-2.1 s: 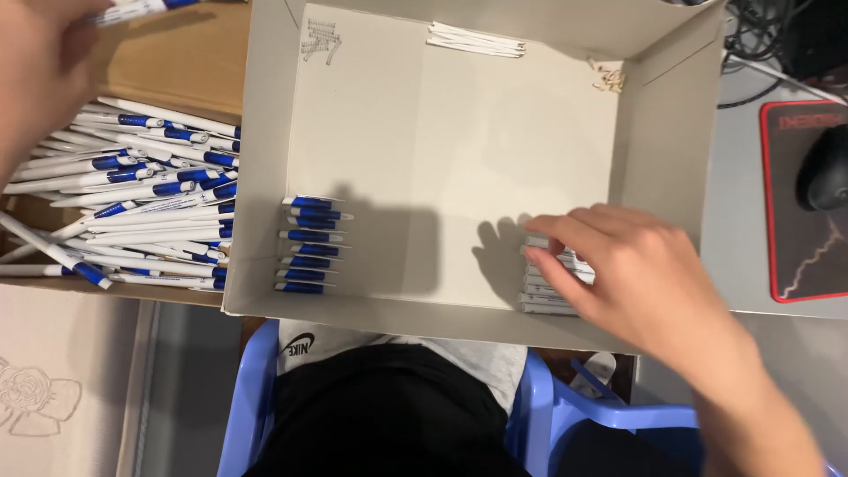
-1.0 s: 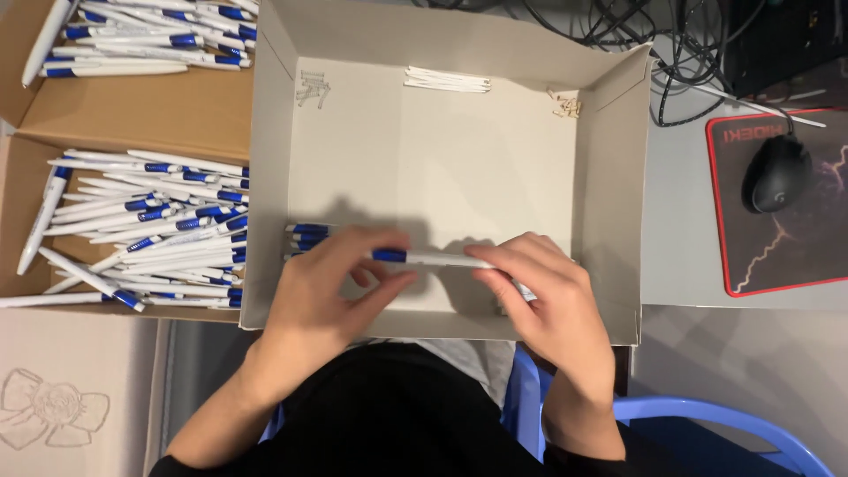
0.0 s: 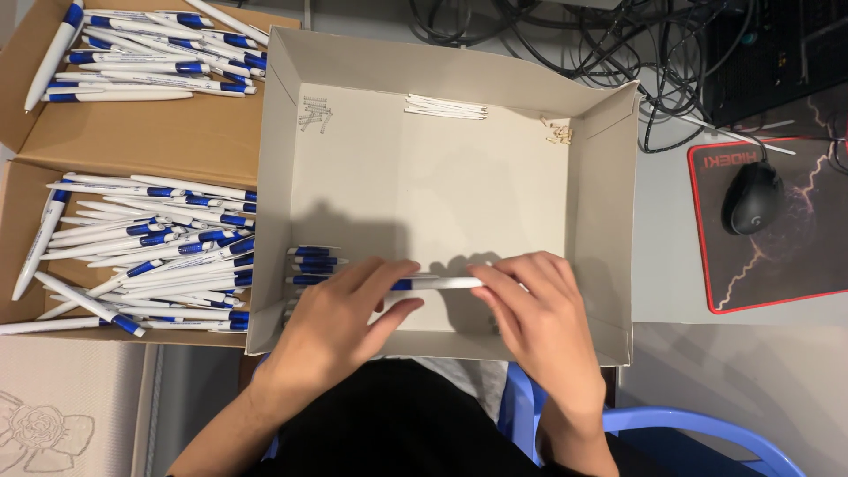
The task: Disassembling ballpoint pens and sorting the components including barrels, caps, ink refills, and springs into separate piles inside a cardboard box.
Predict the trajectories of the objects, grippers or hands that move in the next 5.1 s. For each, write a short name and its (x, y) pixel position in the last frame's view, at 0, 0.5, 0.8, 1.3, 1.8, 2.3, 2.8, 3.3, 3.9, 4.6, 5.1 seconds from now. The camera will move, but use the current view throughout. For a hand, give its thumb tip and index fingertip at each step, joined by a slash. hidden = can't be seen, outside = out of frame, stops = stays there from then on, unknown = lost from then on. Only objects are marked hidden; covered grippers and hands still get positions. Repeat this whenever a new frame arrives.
left hand: (416, 307)/(413, 270) (407, 295)/(412, 269) (405, 294)/(407, 276) (411, 299)/(410, 278) (409, 303)/(413, 305) (415, 309)/(422, 266) (413, 306)/(419, 272) (405, 303)/(414, 288) stops
right hand: (480, 287)/(473, 275) (478, 280)/(475, 277) (482, 279)/(479, 280) (484, 284)/(480, 283) (488, 279)/(482, 292) (484, 284)/(482, 283) (479, 287)/(478, 284) stops

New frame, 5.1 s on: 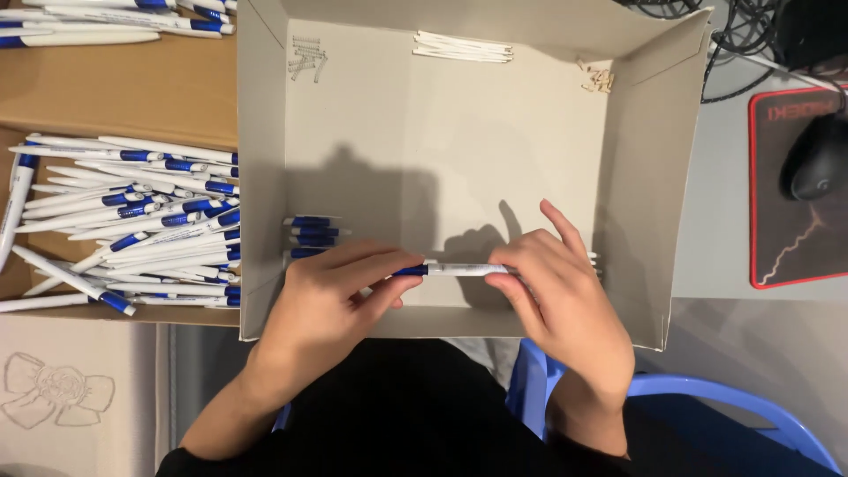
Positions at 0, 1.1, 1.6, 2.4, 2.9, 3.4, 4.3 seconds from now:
white pen barrel: (474, 269) (476, 271) (476, 271) (478, 273) (475, 273) (477, 272) (500, 255)
left hand: (413, 281)/(420, 266) (411, 284)/(419, 269) (412, 284)/(418, 268) (413, 286)/(419, 270) (412, 284)/(421, 269) (413, 285)/(419, 267) (397, 272)/(411, 242)
right hand: (490, 275)/(496, 271) (486, 277)/(491, 270) (483, 278)/(489, 269) (484, 278)/(486, 274) (481, 281)/(482, 273) (486, 277)/(485, 272) (507, 268)/(508, 253)

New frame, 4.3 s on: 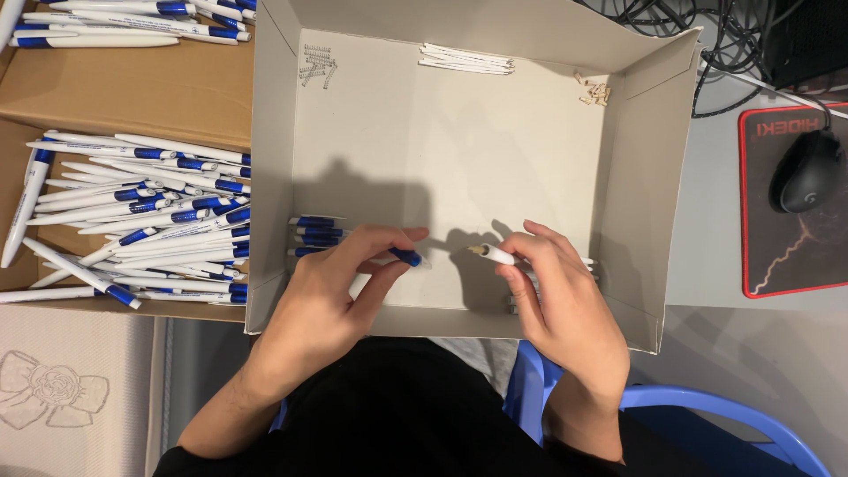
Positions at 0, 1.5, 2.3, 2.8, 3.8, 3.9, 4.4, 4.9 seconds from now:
white pen barrel: (501, 256) (506, 259) (481, 273) (476, 274) (519, 268) (522, 267) (537, 260) (544, 259)
blue pen cap with clip: (405, 256) hidden (320, 207) stops
small beige click piece: (476, 249) (503, 255) (452, 274) (444, 280) hidden hidden hidden hidden
left hand: (402, 269)/(416, 241) (274, 204)/(301, 235) (447, 299)/(455, 278) (437, 288)/(440, 293) (496, 107)/(518, 125) (522, 104)/(546, 126) (546, 78)/(573, 108) (579, 164)/(548, 154)
right hand: (507, 268)/(508, 254) (508, 275)/(505, 258) (499, 279)/(488, 270) (499, 278)/(484, 270) (536, 279)/(527, 270) (543, 277)/(533, 268) (561, 273)/(550, 263) (566, 270)/(556, 258)

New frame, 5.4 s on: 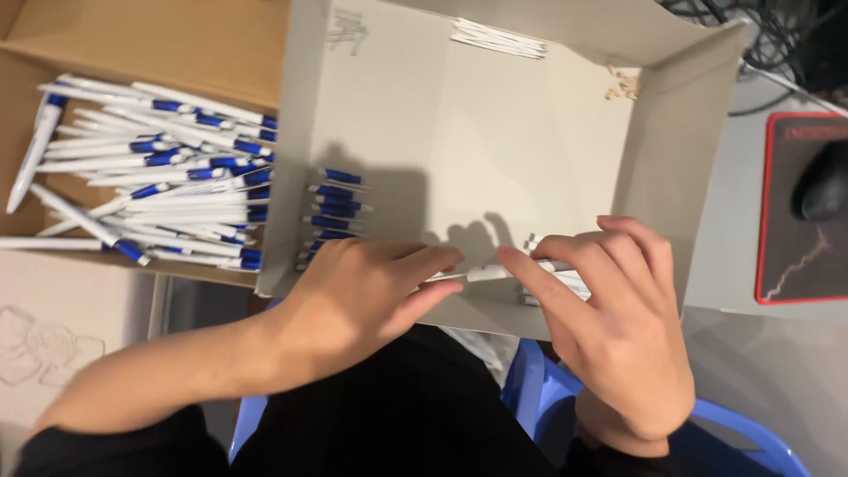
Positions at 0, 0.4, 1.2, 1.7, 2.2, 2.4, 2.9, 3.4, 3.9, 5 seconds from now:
white pen barrel: (504, 270) (510, 262) (564, 261) (557, 296) (547, 297) hidden hidden hidden hidden hidden
thin white ink refill: (448, 276) (449, 264) (407, 230) (408, 230) (411, 232) (417, 239) (450, 279) (461, 269) (498, 306) (476, 255)
small metal spring: hidden hidden (436, 230) (436, 231) (438, 232) (443, 241) (479, 284) hidden hidden hidden
left hand: (458, 294)/(455, 267) (423, 265)/(436, 257) (390, 232)/(399, 226) (394, 231)/(400, 227) (395, 233)/(402, 229) (402, 242)/(404, 234) (436, 268)/(444, 265) (437, 268)/(433, 267) (470, 302)/(483, 301) (318, 56)/(342, 77)
right hand: (565, 258)/(509, 252) (557, 250)/(516, 241) (585, 265)/(582, 257) (571, 297)/(580, 300) (564, 305)/(581, 312) (556, 282)/(564, 277) (502, 283)/(505, 294) (515, 269)/(518, 277) (505, 288)/(500, 289) (514, 268)/(509, 273)

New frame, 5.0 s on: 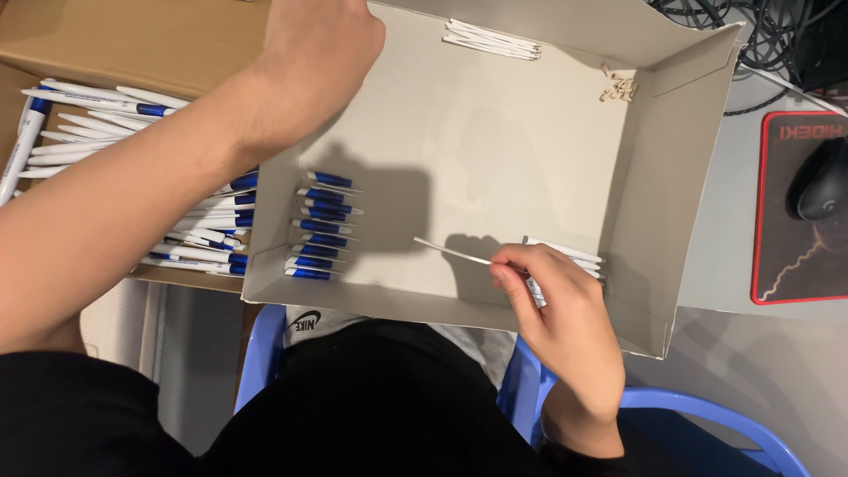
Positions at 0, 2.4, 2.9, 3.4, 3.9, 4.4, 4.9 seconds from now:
white and blue ballpoint pen: hidden hidden hidden hidden (472, 305) (473, 256) (465, 251)
right hand: (502, 267)/(497, 272) (505, 255)/(500, 256) (505, 257)/(499, 258) (509, 255)/(501, 257) (499, 320)/(509, 290) (537, 264)/(531, 259) (524, 258)/(514, 253)

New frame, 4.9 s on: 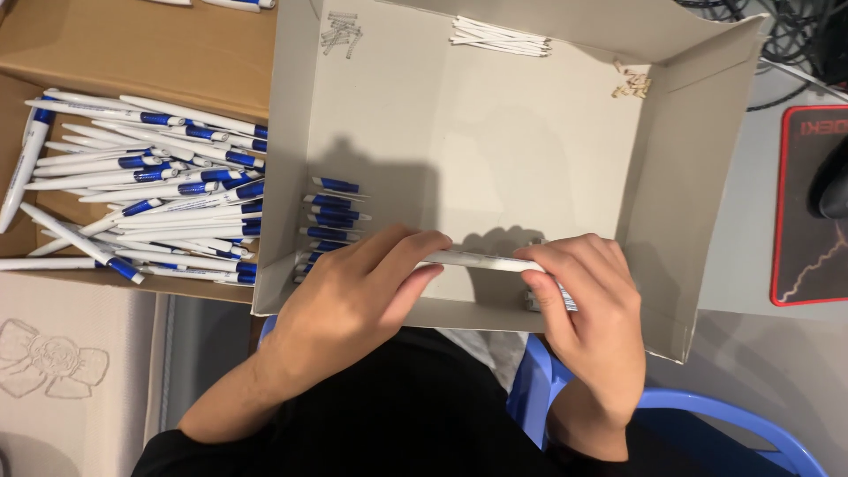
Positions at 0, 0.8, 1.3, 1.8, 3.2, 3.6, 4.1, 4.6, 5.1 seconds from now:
left hand: (435, 274)/(441, 244) (445, 273)/(443, 241) (432, 276)/(429, 288) (433, 274)/(444, 241) (428, 268)/(437, 245) stops
right hand: (531, 268)/(521, 262) (527, 265)/(522, 266) (532, 278)/(526, 288) (530, 269)/(523, 271) (541, 265)/(531, 271) (536, 270)/(525, 263) (534, 273)/(522, 264) (532, 271)/(524, 273) (531, 272)/(525, 271)

